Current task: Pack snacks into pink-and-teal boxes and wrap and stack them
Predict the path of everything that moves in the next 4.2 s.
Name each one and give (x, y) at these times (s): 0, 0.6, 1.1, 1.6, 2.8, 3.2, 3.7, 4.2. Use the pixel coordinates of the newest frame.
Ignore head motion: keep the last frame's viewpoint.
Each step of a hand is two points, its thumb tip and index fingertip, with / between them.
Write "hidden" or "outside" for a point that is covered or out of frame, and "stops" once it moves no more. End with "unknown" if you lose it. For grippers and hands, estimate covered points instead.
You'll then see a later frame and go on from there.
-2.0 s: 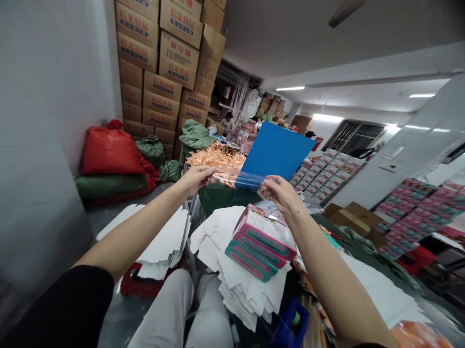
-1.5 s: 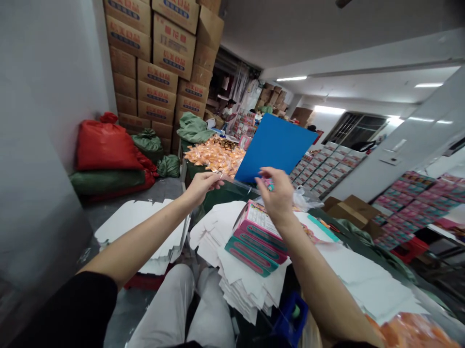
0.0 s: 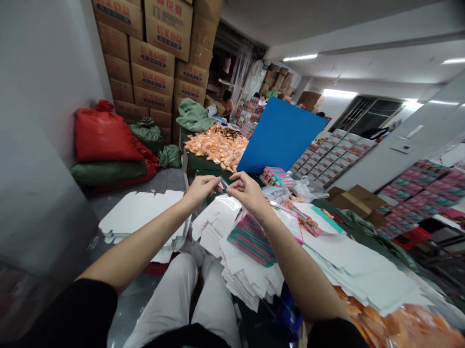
clear plastic bag: (222, 211) (214, 214) (204, 216) (199, 216) (193, 212) (196, 212) (199, 212) (196, 213)
left hand: (224, 178)/(221, 188) (208, 163)/(208, 158) (208, 168)/(207, 171) (205, 173)/(207, 166) (199, 173)/(201, 176) (197, 178)/(202, 176) (197, 175)/(197, 178) (202, 181)/(205, 180)
right hand: (225, 191)/(229, 180) (232, 194)/(228, 188) (208, 170)/(210, 167) (202, 168)/(200, 164) (197, 173)/(195, 172) (200, 174)/(196, 177) (222, 167)/(227, 160) (202, 178)/(197, 176)

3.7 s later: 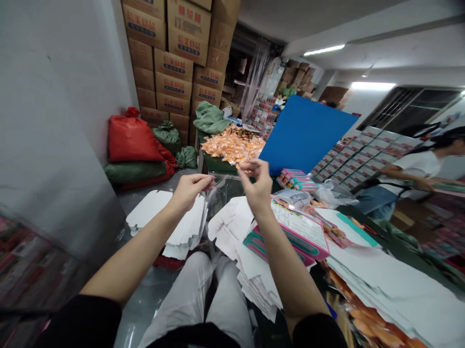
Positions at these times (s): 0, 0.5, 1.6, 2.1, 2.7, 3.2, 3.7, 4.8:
clear plastic bag: (218, 213) (214, 214) (210, 220) (186, 208) (209, 222) (262, 244) (276, 241) (299, 219)
thin adhesive backing strip: hidden hidden (215, 182) (348, 185) hidden hidden hidden hidden
left hand: (216, 177)/(215, 179) (221, 182)/(223, 181) (212, 187)/(217, 186) (165, 175)/(163, 175) (216, 208)/(218, 205) (257, 245)/(258, 223) (264, 210)/(262, 203) (286, 195)/(286, 190)
right hand: (241, 169)/(246, 162) (221, 179)/(216, 177) (217, 179)/(215, 179) (359, 179)/(375, 184) (234, 272)/(231, 261) (286, 246)/(276, 247) (313, 246)/(301, 246) (339, 219)/(333, 223)

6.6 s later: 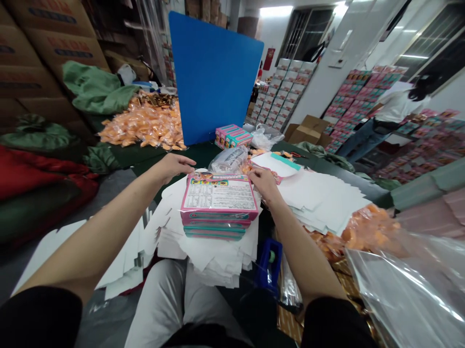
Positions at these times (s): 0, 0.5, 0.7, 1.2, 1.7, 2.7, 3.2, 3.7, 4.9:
clear plastic bag: (221, 191) (221, 194) (222, 195) (221, 199) (222, 200) hidden hidden hidden (203, 296)
pink-and-teal snack box: (219, 196) (219, 196) (219, 196) (219, 196) (219, 196) (219, 196) (221, 198) (223, 189) (222, 174)
pink-and-teal snack box: (217, 220) (217, 220) (217, 220) (217, 220) (217, 220) (217, 220) (214, 217) (219, 208) (220, 192)
pink-and-teal snack box: (215, 229) (215, 229) (215, 229) (215, 229) (215, 229) (215, 229) (214, 227) (219, 219) (218, 205)
pink-and-teal snack box: (214, 236) (214, 236) (214, 236) (214, 236) (214, 236) (214, 236) (215, 236) (219, 230) (217, 218)

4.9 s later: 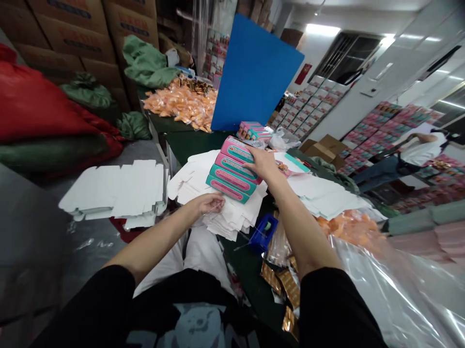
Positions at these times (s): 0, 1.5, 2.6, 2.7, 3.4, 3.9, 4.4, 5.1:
clear plastic bag: (211, 232) (178, 202) hidden hidden hidden (168, 218) (170, 198) hidden
pink-and-teal snack box: (243, 152) (248, 181) (250, 180) (250, 179) (252, 176) (226, 180) (221, 178) (220, 179)
pink-and-teal snack box: (238, 165) (235, 179) (237, 177) (237, 176) (243, 176) (215, 173) (213, 169) (212, 169)
pink-and-teal snack box: (233, 177) (222, 178) (224, 176) (224, 176) (231, 177) (205, 166) (207, 160) (206, 160)
pink-and-teal snack box: (228, 189) (206, 177) (209, 174) (209, 174) (217, 180) (197, 160) (200, 152) (197, 152)
left hand: (226, 201)/(224, 194) (203, 177)/(200, 167) (228, 211)/(243, 191) (229, 212)/(243, 192) (209, 226)/(204, 199) (193, 184)/(190, 173) (190, 175)/(188, 165) (191, 186)/(205, 174)
right hand: (243, 162)/(244, 146) (255, 169)/(254, 167) unknown

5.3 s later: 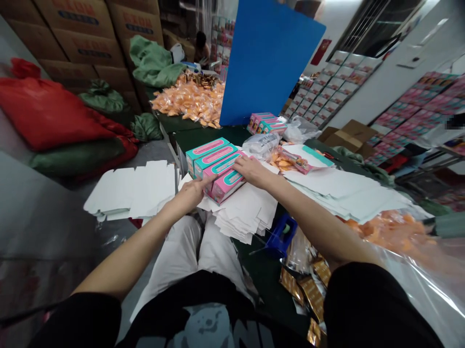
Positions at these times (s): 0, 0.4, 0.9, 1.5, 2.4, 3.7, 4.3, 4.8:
pink-and-teal snack box: (230, 179) (263, 188) (269, 191) (268, 176) (244, 181) (237, 175) (235, 177) (235, 179)
left hand: (200, 187)/(214, 174) (201, 189)/(215, 174) (203, 188)/(215, 174) (202, 188)/(215, 173) (202, 189)/(215, 174) (203, 190)/(214, 175) (202, 189)/(215, 174) (188, 191)/(189, 166)
right hand: (240, 171)/(233, 167) (280, 184)/(269, 179) (274, 188)/(274, 182) (284, 181)/(271, 158) (257, 176)/(237, 173) (247, 173)/(248, 162) (247, 180)/(242, 172) (245, 178)/(236, 167)

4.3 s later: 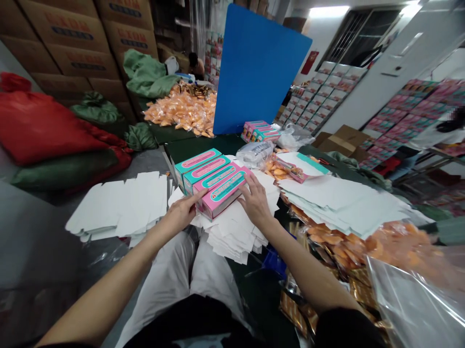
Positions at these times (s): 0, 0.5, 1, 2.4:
pink-and-teal snack box: (227, 191) (228, 194) (224, 191) (227, 230)
left hand: (192, 207)/(206, 189) (175, 210)/(177, 182) (172, 220)/(172, 191) (201, 248)/(197, 231)
right hand: (239, 195)/(234, 186) (237, 192)/(228, 181) (234, 187)/(225, 174) (230, 180)/(216, 172)

